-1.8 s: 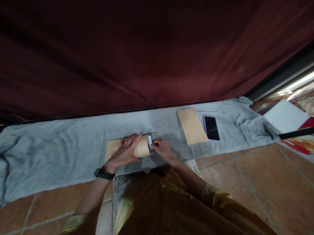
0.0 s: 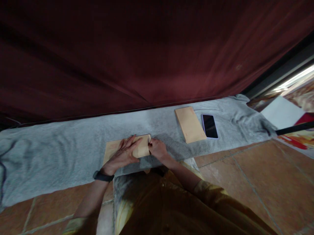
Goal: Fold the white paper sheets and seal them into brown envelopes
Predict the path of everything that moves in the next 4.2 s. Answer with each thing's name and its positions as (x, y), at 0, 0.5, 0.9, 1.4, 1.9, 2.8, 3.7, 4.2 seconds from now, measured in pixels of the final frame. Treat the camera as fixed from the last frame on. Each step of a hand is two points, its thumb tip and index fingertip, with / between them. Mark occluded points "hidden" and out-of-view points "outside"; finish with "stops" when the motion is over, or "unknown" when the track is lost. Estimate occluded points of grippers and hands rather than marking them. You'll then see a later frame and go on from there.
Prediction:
brown envelope: (127, 149) (127, 149) (127, 150) (129, 149) (154, 133) stops
left hand: (137, 159)/(141, 140) (140, 159)/(145, 147) (142, 159)/(146, 149) (142, 159)/(146, 150) (150, 157)/(152, 146) (155, 155)/(157, 153) (163, 163)/(166, 153) (161, 164)/(164, 155)
right hand: (150, 145)/(148, 144) (151, 145)/(149, 145) (151, 136)/(150, 136) (148, 137)/(146, 137) (167, 145)/(171, 146) (169, 151)/(167, 151) (169, 148)/(169, 149) (160, 162)/(156, 152)

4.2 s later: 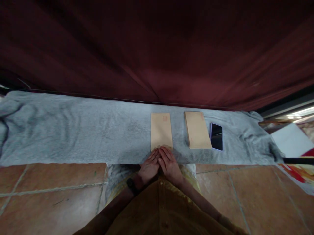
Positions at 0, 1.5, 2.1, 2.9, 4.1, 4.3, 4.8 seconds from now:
left hand: (160, 162)/(165, 154) (165, 161)/(166, 150) (161, 162)/(161, 149) (156, 162)/(156, 149) (153, 148)/(152, 142) (155, 148)/(154, 148) (165, 148)/(159, 153)
right hand: (160, 160)/(158, 149) (168, 161)/(167, 149) (168, 160)/(166, 149) (167, 161)/(166, 149) (164, 161)/(162, 151) (164, 161)/(162, 151) (168, 153)/(162, 142)

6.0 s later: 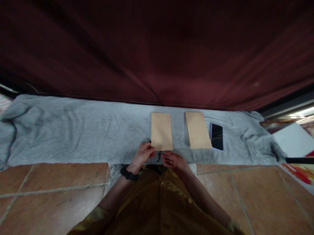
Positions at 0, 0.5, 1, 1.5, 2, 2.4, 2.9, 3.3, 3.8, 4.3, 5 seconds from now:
left hand: (159, 147)/(155, 150) (152, 149)/(151, 143) (159, 158)/(164, 151) (161, 164)/(161, 151) (161, 162)/(161, 150) (165, 165)/(166, 149) (165, 164)/(164, 149) (165, 164)/(164, 150) (165, 164)/(165, 149) (164, 165)/(164, 149) (157, 164)/(157, 149)
right hand: (169, 153)/(165, 154) (161, 160)/(158, 150) (163, 161)/(160, 151) (166, 161)/(163, 151) (170, 161)/(167, 151) (167, 160)/(165, 149) (163, 154)/(161, 144) (163, 148)/(161, 140) (166, 138)/(164, 130) (165, 154)/(163, 144) (167, 159)/(166, 148)

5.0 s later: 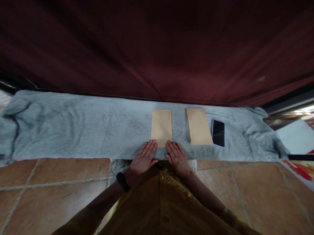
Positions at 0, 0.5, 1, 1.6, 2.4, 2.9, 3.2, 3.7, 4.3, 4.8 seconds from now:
brown envelope: (161, 127) (161, 127) (161, 127) (161, 127) (161, 127) (161, 127) (161, 127) (161, 127) (162, 127) (155, 117)
left hand: (157, 160)/(157, 145) (163, 162)/(163, 147) (161, 161)/(162, 147) (156, 160)/(158, 146) (165, 160)/(166, 147) (164, 161)/(164, 146) (161, 160)/(162, 146) (155, 159)/(156, 145) (157, 155)/(157, 144) (156, 136)/(157, 134)
right hand: (168, 155)/(166, 144) (168, 155)/(166, 144) (165, 157)/(163, 146) (169, 157)/(167, 146) (171, 157)/(168, 146) (166, 157)/(164, 146) (169, 157)/(167, 146) (172, 157)/(168, 146) (173, 146)/(172, 143) (171, 140)/(167, 135)

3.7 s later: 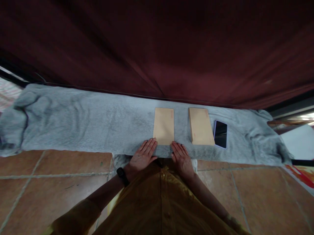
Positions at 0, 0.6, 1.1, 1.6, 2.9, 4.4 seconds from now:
brown envelope: (164, 126) (165, 125) (158, 114) (157, 125) (161, 127) (162, 126)
left hand: (157, 156)/(158, 143) (159, 152)/(159, 142) (159, 134)/(160, 132) (162, 138)/(161, 139) (163, 159)/(166, 146) (154, 155)/(156, 143)
right hand: (173, 155)/(170, 144) (175, 145)/(174, 142) (174, 138)/(170, 133) (168, 142)/(166, 138) (174, 145)/(172, 143) (169, 155)/(167, 145)

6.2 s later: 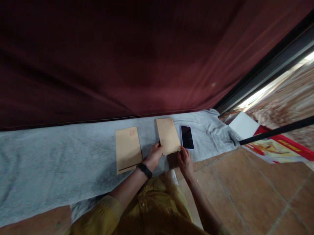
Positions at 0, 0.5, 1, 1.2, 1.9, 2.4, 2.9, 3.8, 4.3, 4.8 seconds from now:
left hand: (168, 145)/(167, 146) (163, 147)/(162, 148) (155, 150)/(156, 146) (155, 154)/(158, 147) (155, 154)/(158, 145) (158, 158)/(160, 146) (158, 156)/(161, 149) (124, 167)/(126, 156) (124, 181)/(127, 170) (120, 172)/(124, 165)
right hand: (180, 154)/(180, 146) (178, 154)/(179, 146) (174, 152)/(174, 146) (173, 152)/(173, 147) (173, 152)/(174, 143) (171, 156)/(174, 144) (171, 155)/(175, 144) (155, 163)/(150, 154) (139, 179)/(132, 170) (138, 179)/(130, 171)

